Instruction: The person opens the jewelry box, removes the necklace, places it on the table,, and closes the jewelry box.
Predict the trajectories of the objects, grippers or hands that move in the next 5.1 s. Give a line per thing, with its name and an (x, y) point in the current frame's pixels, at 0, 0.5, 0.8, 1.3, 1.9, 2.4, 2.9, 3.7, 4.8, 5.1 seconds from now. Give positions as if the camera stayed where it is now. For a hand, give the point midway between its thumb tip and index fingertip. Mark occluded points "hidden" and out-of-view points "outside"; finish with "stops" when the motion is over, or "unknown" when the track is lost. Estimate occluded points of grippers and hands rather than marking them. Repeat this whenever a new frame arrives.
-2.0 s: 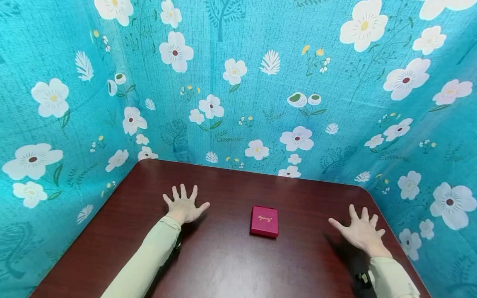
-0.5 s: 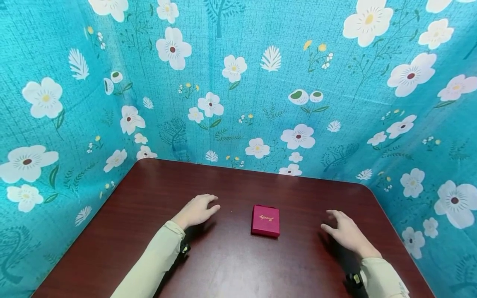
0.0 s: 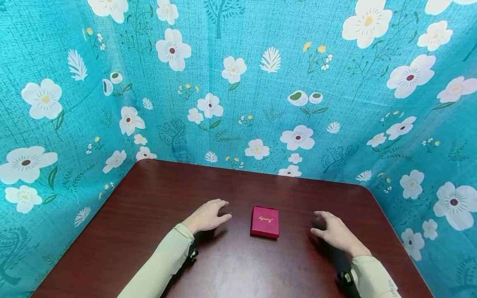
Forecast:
red jewelry box lid with gold lettering: (265, 220) (265, 220) (265, 220) (265, 220) (265, 220) (265, 220) (266, 221) (265, 222) (259, 225) (255, 228)
left hand: (233, 210) (245, 210) (251, 212) (257, 218) (261, 220) (262, 219) (262, 220) (261, 224) (255, 229) (251, 230)
right hand: (317, 221) (309, 220) (302, 221) (292, 222) (285, 223) (281, 224) (277, 224) (275, 225) (268, 230) (264, 233)

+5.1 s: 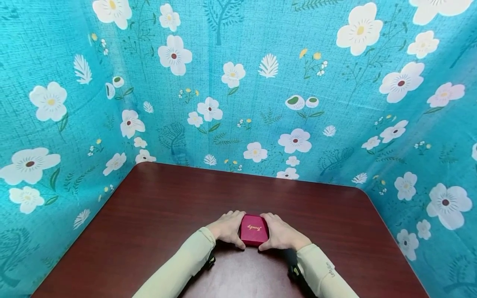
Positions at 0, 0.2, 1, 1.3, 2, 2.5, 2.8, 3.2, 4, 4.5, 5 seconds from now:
red jewelry box lid with gold lettering: (254, 228) (252, 230) (245, 235) (245, 235) (246, 229) (247, 225) (248, 223) stops
left hand: (250, 231) (247, 232) (240, 237) (239, 237) (241, 233) (242, 229) (242, 227) (244, 225) stops
right hand: (262, 234) (260, 235) (254, 240) (253, 239) (255, 233) (256, 229) stops

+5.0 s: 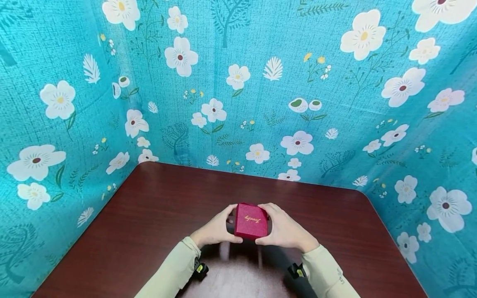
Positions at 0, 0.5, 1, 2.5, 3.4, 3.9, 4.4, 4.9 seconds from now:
red jewelry box lid with gold lettering: (252, 220) (251, 218) (252, 218) (253, 220) (253, 219) (253, 218) (255, 216) (260, 213)
right hand: (260, 226) (260, 226) (260, 226) (262, 227) (261, 225) (261, 226) (263, 222) (268, 219)

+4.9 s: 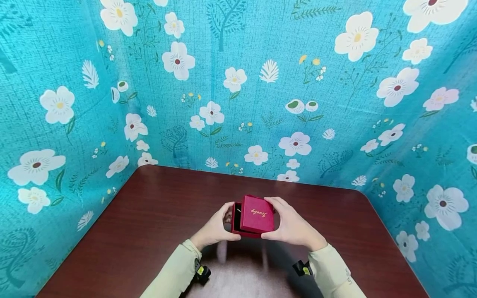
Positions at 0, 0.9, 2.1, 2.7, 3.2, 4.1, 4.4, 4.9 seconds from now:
red jewelry box lid with gold lettering: (258, 214) (269, 214) (287, 220) (297, 225) (303, 229) (314, 233) stops
red jewelry box base with black lining: (245, 221) (245, 217) (242, 218) (240, 224) (238, 227) stops
thin silver necklace: (239, 210) (243, 211) (240, 213) (239, 219) (238, 221) stops
left hand: (244, 220) (242, 216) (238, 217) (237, 223) (236, 226) stops
right hand: (266, 219) (278, 220) (296, 227) (307, 231) (313, 234) (322, 237) stops

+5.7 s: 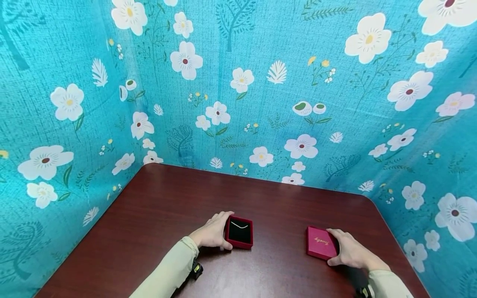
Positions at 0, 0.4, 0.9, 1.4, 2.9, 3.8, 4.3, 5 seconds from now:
right hand: (331, 249) (332, 249) (332, 249) (332, 249) (272, 228) (249, 228) stops

